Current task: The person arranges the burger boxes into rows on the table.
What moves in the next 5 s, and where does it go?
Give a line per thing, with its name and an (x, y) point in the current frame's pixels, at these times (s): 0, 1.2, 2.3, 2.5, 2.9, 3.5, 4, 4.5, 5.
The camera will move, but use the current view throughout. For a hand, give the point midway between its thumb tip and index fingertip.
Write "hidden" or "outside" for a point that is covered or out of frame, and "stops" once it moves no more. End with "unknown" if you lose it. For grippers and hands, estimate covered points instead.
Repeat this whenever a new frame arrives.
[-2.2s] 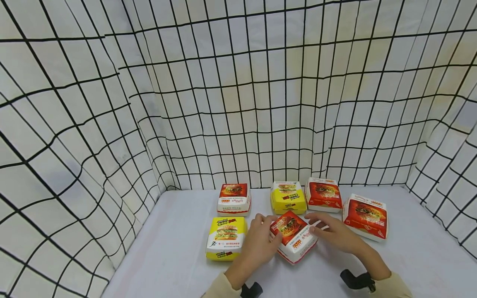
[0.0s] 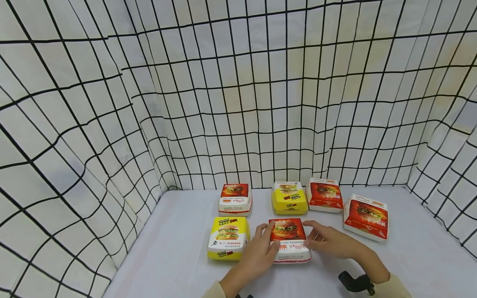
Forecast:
left hand: (268, 230) (268, 229) (256, 193) (257, 181) (264, 182) (271, 192) (271, 194) (269, 195) (266, 193)
right hand: (293, 234) (292, 233) (297, 207) (293, 195) (287, 184) (282, 189) (280, 191) stops

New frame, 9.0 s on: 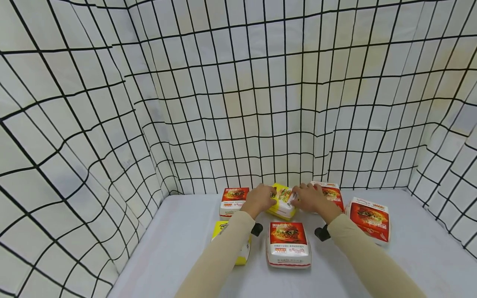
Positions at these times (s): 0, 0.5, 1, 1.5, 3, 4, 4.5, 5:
left hand: (267, 197) (268, 196) (268, 195) (266, 193) (268, 195) (269, 191) (300, 198) (341, 230)
right hand: (282, 197) (282, 202) (281, 203) (282, 200) (283, 200) (286, 199) (326, 196) (367, 203)

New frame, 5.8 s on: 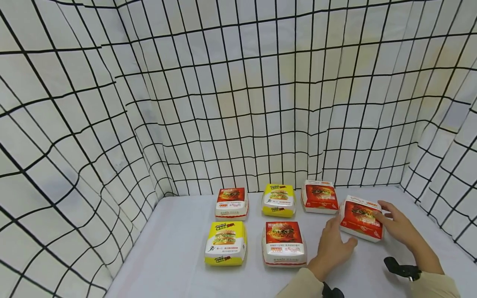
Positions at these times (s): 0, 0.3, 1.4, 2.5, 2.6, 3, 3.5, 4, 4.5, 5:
red and white burger box: (362, 219) (363, 224) (359, 234) stops
left hand: (340, 225) (341, 228) (333, 229) (330, 229) (330, 229) (331, 228) stops
right hand: (365, 204) (363, 208) (361, 220) (365, 224) (365, 224) (362, 221) (361, 219) (359, 217) (358, 219) (356, 220)

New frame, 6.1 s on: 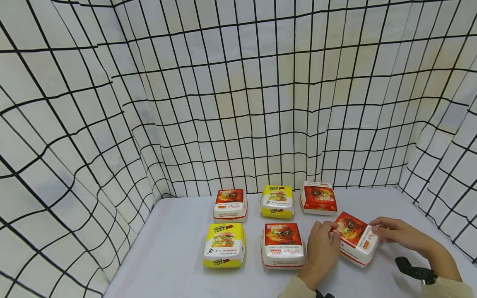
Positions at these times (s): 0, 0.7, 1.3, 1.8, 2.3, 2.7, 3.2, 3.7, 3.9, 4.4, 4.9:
red and white burger box: (356, 238) (357, 239) (354, 239) (351, 240) (346, 240) stops
left hand: (330, 228) (330, 226) (330, 226) (327, 228) (323, 228) (322, 228) (323, 229) (324, 229) (324, 227) (313, 208) (298, 185)
right hand: (359, 226) (357, 226) (354, 228) (351, 230) (346, 231) (345, 232) (346, 232) (347, 232) (351, 230) (351, 217) (347, 203)

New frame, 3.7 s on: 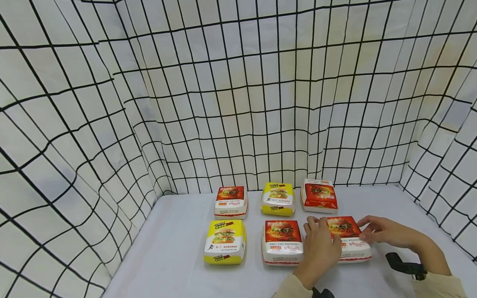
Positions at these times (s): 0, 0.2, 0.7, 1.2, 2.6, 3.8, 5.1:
left hand: (324, 227) (324, 225) (313, 205) (299, 182) (305, 198) stops
right hand: (347, 229) (351, 228) (351, 215) (348, 201) (319, 190) (324, 195) (327, 194)

